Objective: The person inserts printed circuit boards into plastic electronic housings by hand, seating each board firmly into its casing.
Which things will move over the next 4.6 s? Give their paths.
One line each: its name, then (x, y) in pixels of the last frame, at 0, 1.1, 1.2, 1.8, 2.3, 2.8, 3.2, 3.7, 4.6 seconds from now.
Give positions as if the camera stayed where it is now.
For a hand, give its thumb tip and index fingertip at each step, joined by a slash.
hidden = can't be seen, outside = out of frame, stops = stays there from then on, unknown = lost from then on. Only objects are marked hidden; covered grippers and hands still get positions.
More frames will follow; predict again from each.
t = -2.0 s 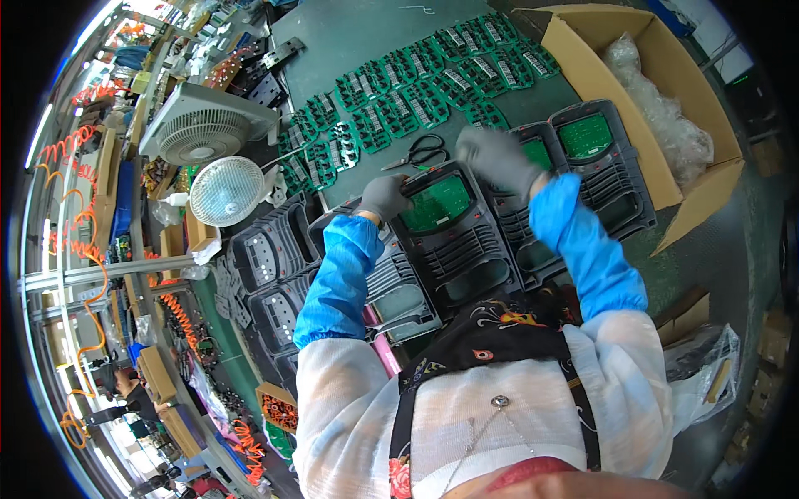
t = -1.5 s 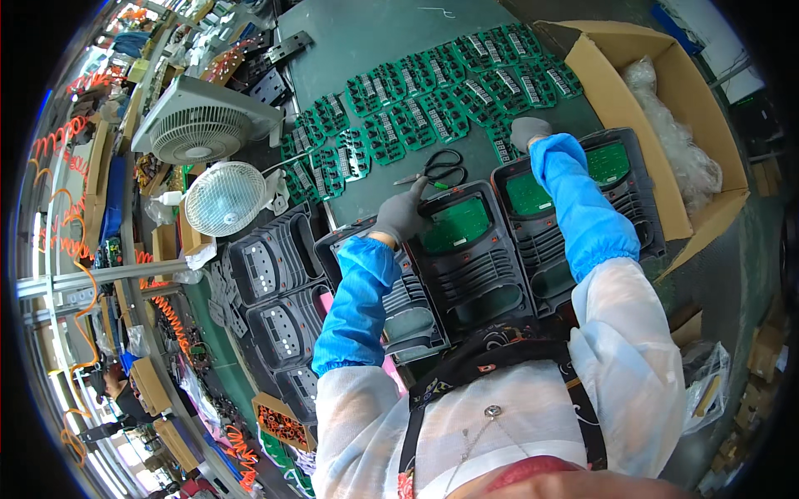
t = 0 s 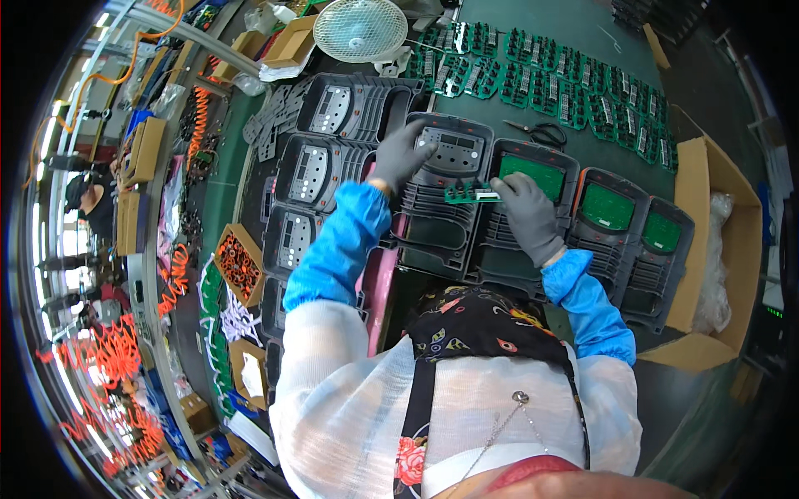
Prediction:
green circuit board: (472, 193) (435, 172) (428, 172) (439, 163) (445, 157) (451, 160) stops
green circuit board: (516, 85) (516, 85) (516, 85) (516, 85) (516, 85) (516, 85) (516, 85) (496, 84) (347, 133)
green circuit board: (572, 105) (572, 105) (572, 105) (572, 105) (572, 105) (572, 105) (572, 105) (559, 104) (400, 74)
left hand: (437, 146)/(428, 125) (441, 160)/(450, 136) (433, 166)/(460, 126) (420, 148)/(451, 127) (427, 145)/(458, 127) (430, 152)/(464, 135) (458, 132)/(476, 106) (501, 97)/(499, 96) (351, 164)/(347, 160)
right hand: (507, 199)/(496, 182) (465, 186)/(462, 166) (465, 184)/(465, 164) (439, 187)/(437, 182) (444, 172)/(439, 165) (500, 119)/(505, 117) (536, 109)/(545, 116) (541, 105)/(553, 116) (425, 105)/(426, 105)

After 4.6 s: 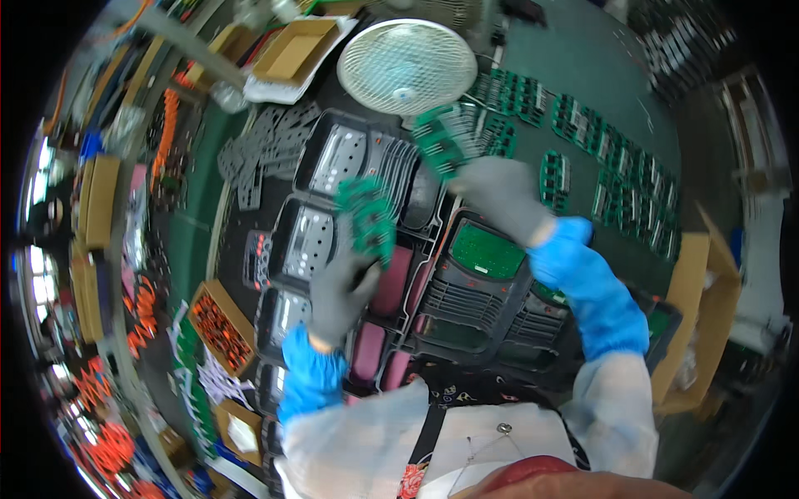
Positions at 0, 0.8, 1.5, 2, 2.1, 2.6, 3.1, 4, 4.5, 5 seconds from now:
green circuit board: (367, 218) (337, 268) stops
green circuit board: (441, 143) (395, 176) stops
green circuit board: (497, 137) (482, 135) (287, 385) (325, 415) stops
green circuit board: (554, 178) (544, 170) (345, 314) (327, 338) stops
green circuit board: (464, 125) (464, 125) (464, 125) (464, 125) (464, 125) (464, 117) (506, 120) (338, 438) (315, 471) hidden
green circuit board: (531, 100) (531, 100) (531, 100) (531, 100) (531, 100) (530, 99) (528, 104) (423, 186) (315, 443) (322, 446)
left hand: (378, 269)/(372, 262) (487, 165)/(479, 165) (320, 395)/(319, 401) (315, 378)/(307, 386) (331, 315)/(324, 317) (457, 128)/(453, 132) (490, 120)/(492, 117) (343, 440)/(335, 438) (311, 475)/(310, 471) (264, 460)/(256, 457)
right hand: (466, 190)/(466, 189) (530, 192)/(542, 199) (385, 334)/(385, 333) (354, 329)/(360, 322) (397, 250)/(405, 247) (518, 112)/(531, 121) (533, 112)/(536, 120) (455, 212)/(457, 203) (336, 448)/(341, 443) (337, 427)/(346, 412)

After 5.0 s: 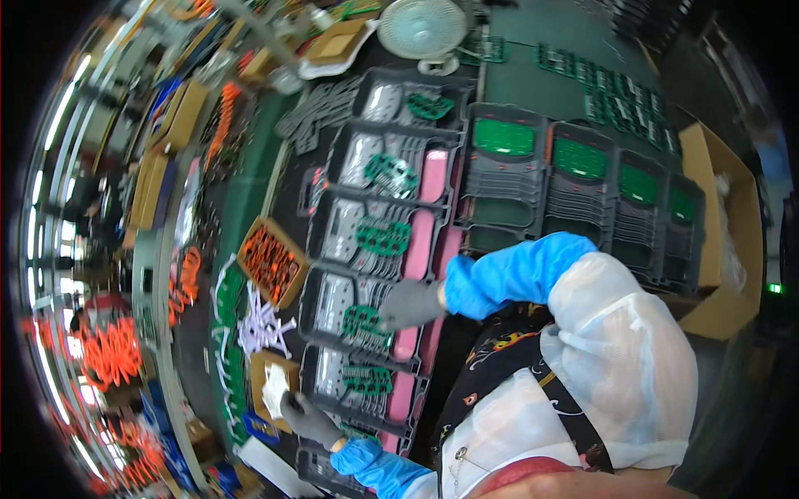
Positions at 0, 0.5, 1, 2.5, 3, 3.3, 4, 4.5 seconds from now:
green circuit board: (492, 50) (492, 50) (496, 51) outside stops
green circuit board: (595, 106) (595, 106) (592, 115) (355, 498) (349, 487) (354, 486) hidden hidden
left hand: (295, 395)/(286, 394) (474, 120)/(467, 117) (498, 61)/(485, 65) outside outside (411, 443)/(389, 437) (539, 141)/(532, 125) (610, 130)/(608, 117)
right hand: (385, 331)/(397, 320) (587, 116)/(593, 120) (598, 132)/(606, 140) (362, 467)/(362, 453) (374, 473)/(373, 465) (370, 356)/(378, 346) (622, 129)/(627, 131) (652, 139)/(657, 144)

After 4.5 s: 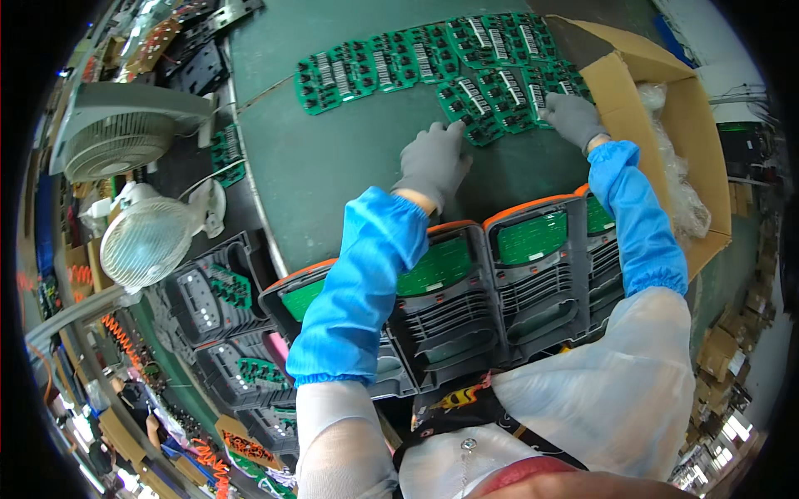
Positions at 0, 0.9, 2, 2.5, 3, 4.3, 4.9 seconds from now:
green circuit board: (468, 111) (249, 134) (269, 116) (269, 116) hidden hidden hidden
green circuit board: (507, 101) (279, 110) (324, 82) (324, 82) hidden hidden hidden
green circuit board: (541, 94) (541, 94) (487, 113) (475, 128) (367, 115) (549, 487) outside
green circuit board: (572, 84) (572, 84) (532, 124) (541, 135) (530, 95) (506, 490) outside
left hand: (466, 157)/(457, 129) (258, 146)/(255, 159) (495, 171)/(499, 128) (466, 145)/(468, 140) (354, 244)/(345, 221) (545, 488)/(546, 490) outside
right hand: (542, 110)/(552, 110) (292, 133)/(296, 131) (519, 133)/(521, 115) (541, 140)/(554, 132) (537, 90)/(534, 76) (504, 492)/(506, 491) outside

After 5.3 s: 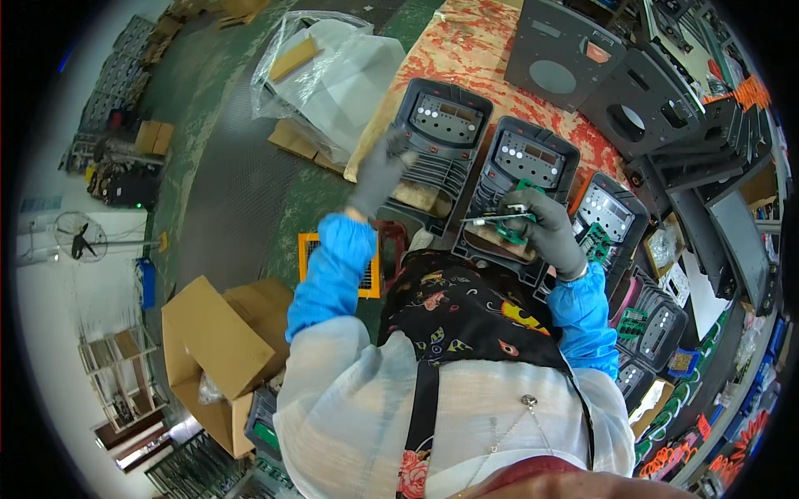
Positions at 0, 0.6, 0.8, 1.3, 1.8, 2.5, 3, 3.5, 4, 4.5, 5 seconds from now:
green circuit board: (502, 222) (407, 137) (400, 129) (382, 106) (408, 89) (433, 87) (430, 79) (442, 97) (447, 117) stops
gray and orange plastic housing: (432, 152) (446, 172) (432, 146) (413, 134) (421, 130) (423, 123) (419, 113) (429, 136) (433, 152) stops
left hand: (416, 156)/(407, 135) (437, 107)/(449, 111) (418, 88)/(435, 80) (391, 114)/(409, 75) (409, 121)/(406, 87) (402, 105)/(401, 82) (399, 95)/(398, 78) (416, 108)/(419, 101) (419, 127)/(421, 123) (414, 113)/(414, 109) (494, 117)/(492, 93)
right hand: (508, 228)/(507, 207) (452, 174)/(449, 157) unknown

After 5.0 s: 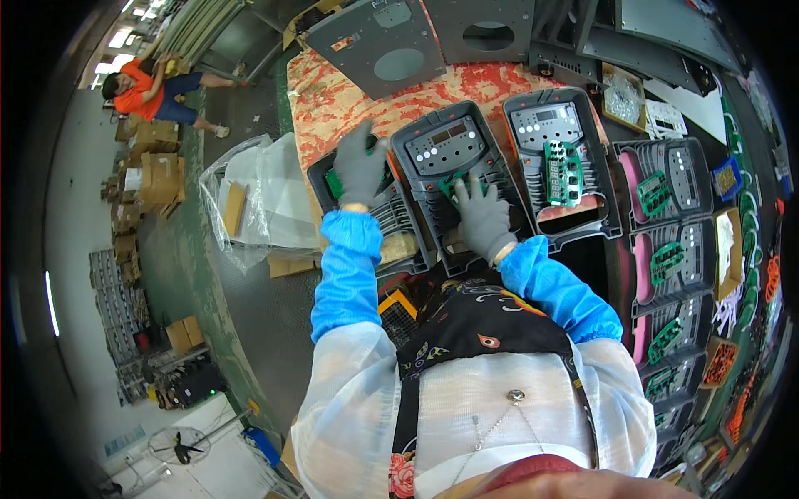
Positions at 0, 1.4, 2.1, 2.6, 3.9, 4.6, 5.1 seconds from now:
green circuit board: (462, 190) (455, 173) (459, 164) (452, 153) (445, 137) (445, 148) (447, 145)
gray and orange plastic housing: (458, 185) (465, 186) (477, 190) (473, 190) (461, 180) stops
left hand: (386, 141)/(368, 123) (460, 131)/(453, 110) (453, 183)/(425, 139) (442, 167)/(416, 145) (423, 159)/(409, 148) (423, 166)/(412, 160) (427, 161)/(417, 157)
right hand: (465, 223)/(463, 182) (498, 174)/(479, 151) (500, 153)/(481, 130) (487, 146)/(470, 123) (471, 165)/(455, 149) (484, 150)/(485, 124) (480, 148)/(483, 132)

